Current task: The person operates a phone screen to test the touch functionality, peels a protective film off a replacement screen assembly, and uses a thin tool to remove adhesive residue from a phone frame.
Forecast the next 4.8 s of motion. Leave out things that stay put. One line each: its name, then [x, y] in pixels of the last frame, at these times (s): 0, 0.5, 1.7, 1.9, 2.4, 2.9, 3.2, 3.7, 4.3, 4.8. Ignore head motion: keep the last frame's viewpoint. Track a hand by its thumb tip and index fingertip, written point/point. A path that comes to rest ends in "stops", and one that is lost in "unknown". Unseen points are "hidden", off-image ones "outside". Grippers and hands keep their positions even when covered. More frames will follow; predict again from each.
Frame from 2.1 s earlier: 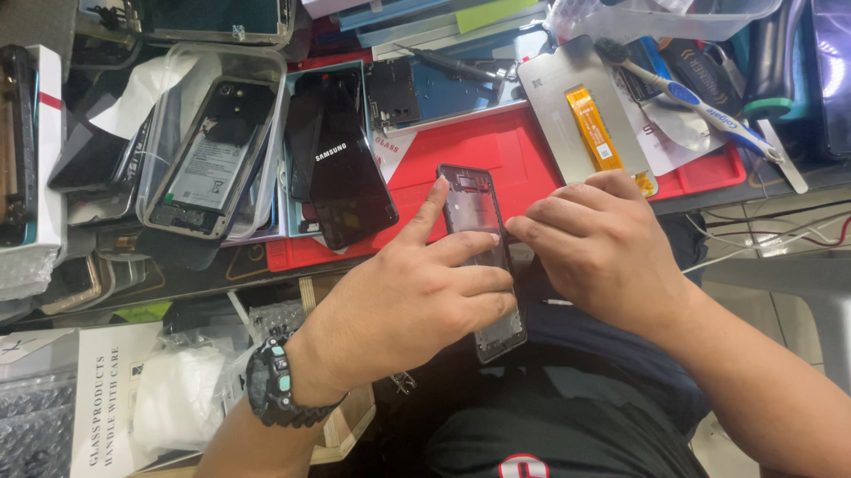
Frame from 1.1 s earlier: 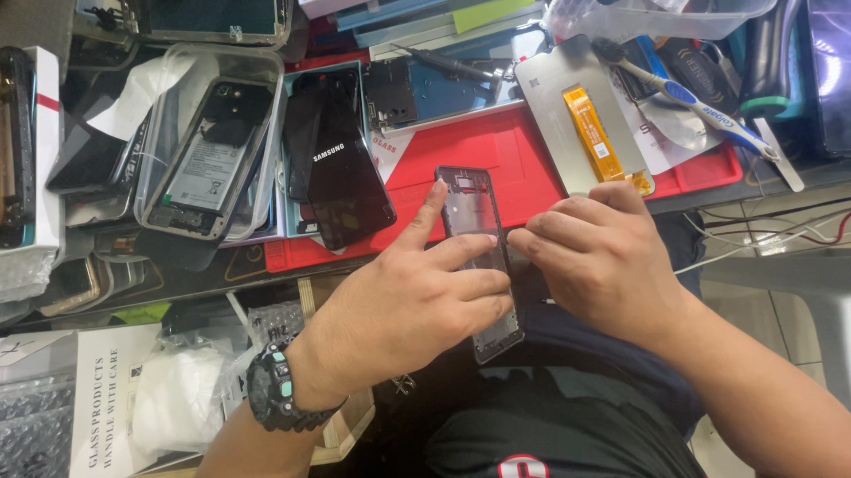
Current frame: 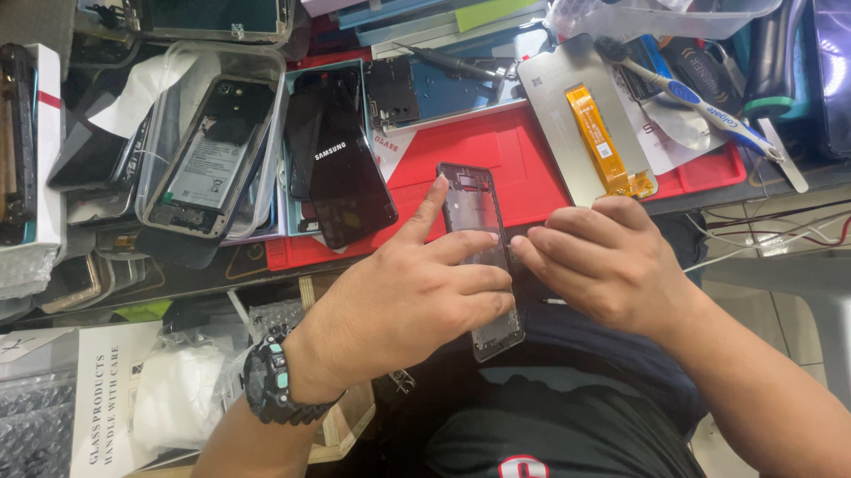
left hand: [478, 313]/[507, 295] [475, 313]/[507, 295] [475, 313]/[507, 294] [476, 311]/[507, 298] [479, 311]/[512, 297] [483, 312]/[513, 296] [484, 304]/[503, 289] [485, 302]/[507, 291] [499, 297]/[498, 293] [488, 300]/[490, 295]
right hand: [542, 267]/[517, 243] [540, 264]/[521, 243] [543, 284]/[521, 270] [548, 277]/[525, 263] [550, 291]/[533, 278] [549, 297]/[536, 289] [555, 301]/[539, 290] [546, 296]/[535, 286] [541, 292]/[533, 282] [535, 287]/[542, 289]

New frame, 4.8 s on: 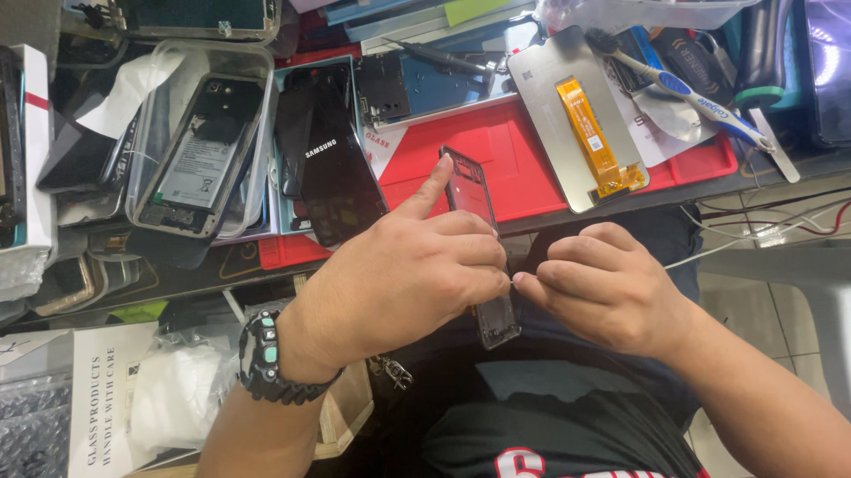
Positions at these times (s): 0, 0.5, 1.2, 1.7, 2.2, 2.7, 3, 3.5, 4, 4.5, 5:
right hand: [525, 281]/[532, 284] [528, 285]/[521, 275] [528, 286]/[519, 271] [524, 273]/[517, 265] [520, 285]/[521, 278] [552, 272]/[532, 243] [539, 296]/[533, 285] [538, 312]/[521, 300] stops

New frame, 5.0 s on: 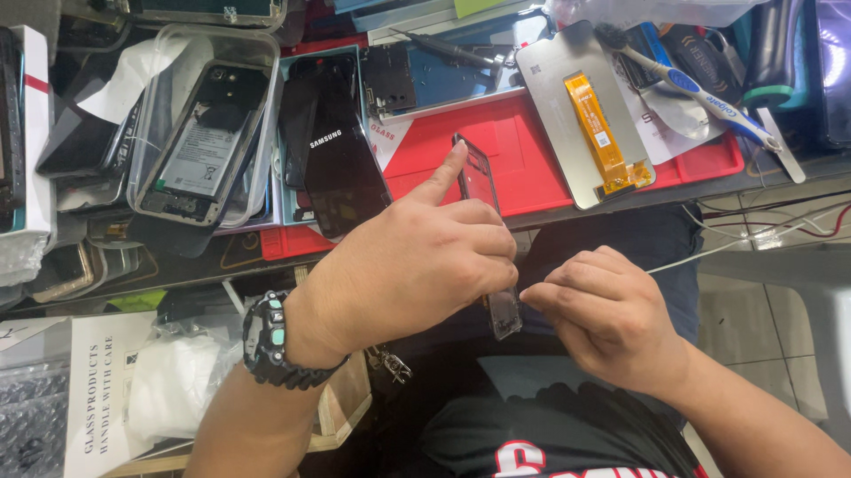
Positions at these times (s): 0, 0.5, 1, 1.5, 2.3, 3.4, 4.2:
right hand: [545, 308]/[529, 295] [549, 313]/[531, 301] [548, 315]/[529, 303] [549, 319]/[532, 306] [548, 314]/[531, 303] [532, 320]/[528, 307] [545, 292]/[551, 292]

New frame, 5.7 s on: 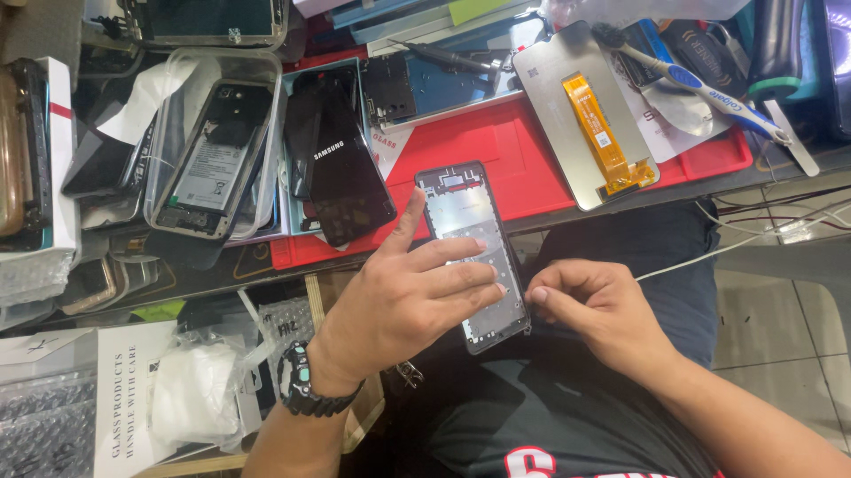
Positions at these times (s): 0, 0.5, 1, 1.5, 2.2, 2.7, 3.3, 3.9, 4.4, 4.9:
small thin metal blade: hidden [530, 275] [526, 275] [526, 280] [525, 282] [533, 306] [536, 322] hidden hidden hidden
left hand: [473, 301]/[498, 293] [473, 303]/[500, 292] [476, 308]/[500, 292] [480, 309]/[504, 293] [485, 307]/[503, 292] [485, 307]/[503, 291] [481, 308]/[502, 293] [469, 298]/[495, 287] [444, 291]/[443, 254] [406, 302]/[433, 309]
right hand: [536, 293]/[529, 299] [554, 291]/[548, 272] [551, 290]/[540, 272] [553, 293]/[542, 276] [563, 302]/[540, 277] [571, 327]/[548, 301] [575, 344]/[552, 317] [548, 306]/[528, 293] stops

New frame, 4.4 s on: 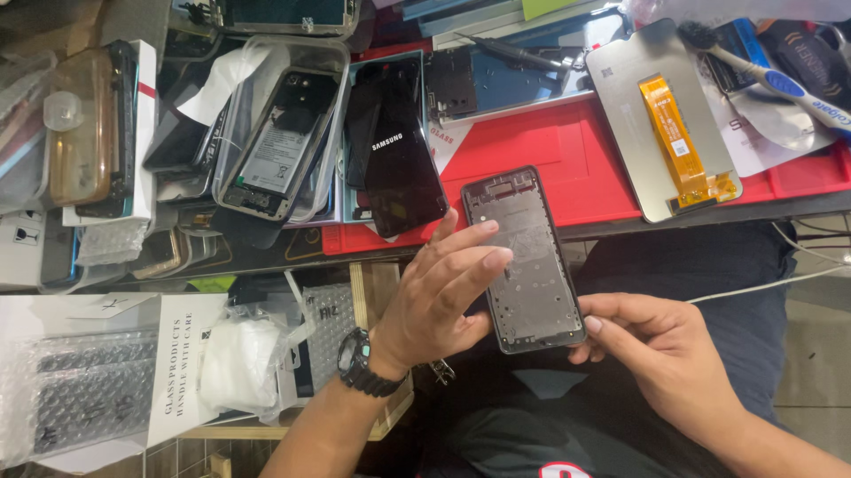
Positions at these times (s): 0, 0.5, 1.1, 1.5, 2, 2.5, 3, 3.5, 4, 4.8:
gray phone frame: [523, 260] [522, 256] [513, 264] [523, 279] [513, 233] [537, 157] [521, 162] [533, 154] stops
replacement screen with orange flex cable: [662, 119] [662, 119] [662, 119] [662, 119] [662, 119] [700, 126] [727, 277] [640, 354] [648, 350] [664, 348]
small thin metal blade: hidden hidden [576, 308] [581, 255] [589, 159] stops
left hand: [490, 294]/[501, 257] [452, 300]/[477, 311] [497, 305]/[507, 277] [492, 327]/[509, 297] [497, 293]/[516, 254] [546, 208]/[541, 182] [541, 260]/[481, 170] [569, 322]/[567, 314] [568, 325]/[554, 317] [603, 327]/[595, 276]
right hand: [595, 326]/[573, 306] [592, 324]/[570, 305] [600, 321]/[585, 295] [687, 194]/[689, 180] [675, 182]/outside [663, 190]/outside [685, 318]/outside [631, 369]/[745, 365] [635, 372]/[751, 343] [823, 370]/[714, 276]

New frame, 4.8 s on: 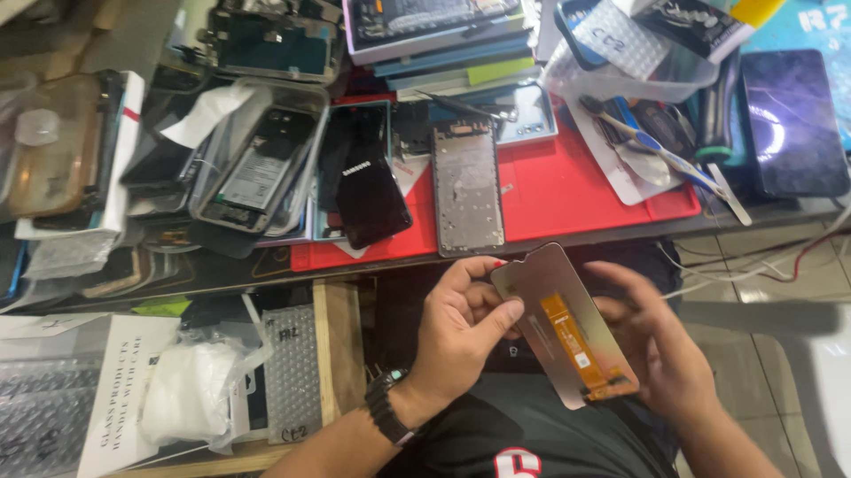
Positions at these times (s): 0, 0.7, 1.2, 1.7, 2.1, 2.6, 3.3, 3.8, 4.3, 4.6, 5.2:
replacement screen with orange flex cable: [564, 324] [635, 287] [678, 380] [555, 366] [560, 340] [546, 350] [552, 358] [554, 360] [554, 362] stops
left hand: [516, 305]/[508, 270] [525, 338]/[506, 347] [567, 389]/[564, 316] [536, 342]/[548, 280] [539, 309]/[551, 291] [538, 278]/[510, 258] [529, 286]/[528, 277] [524, 289]/[522, 272] [535, 288]/[529, 279] [535, 291]/[530, 285] [533, 291]/[526, 286]
right hand: [655, 315]/[592, 270] [703, 301]/[609, 271] [611, 409]/[695, 305] [575, 372]/[593, 338] [574, 358]/[593, 277] [557, 284]/[534, 267] [566, 294]/[540, 277] [564, 294]/[538, 279] [567, 303]/[544, 283] [567, 304]/[546, 289] [562, 301]/[543, 282]

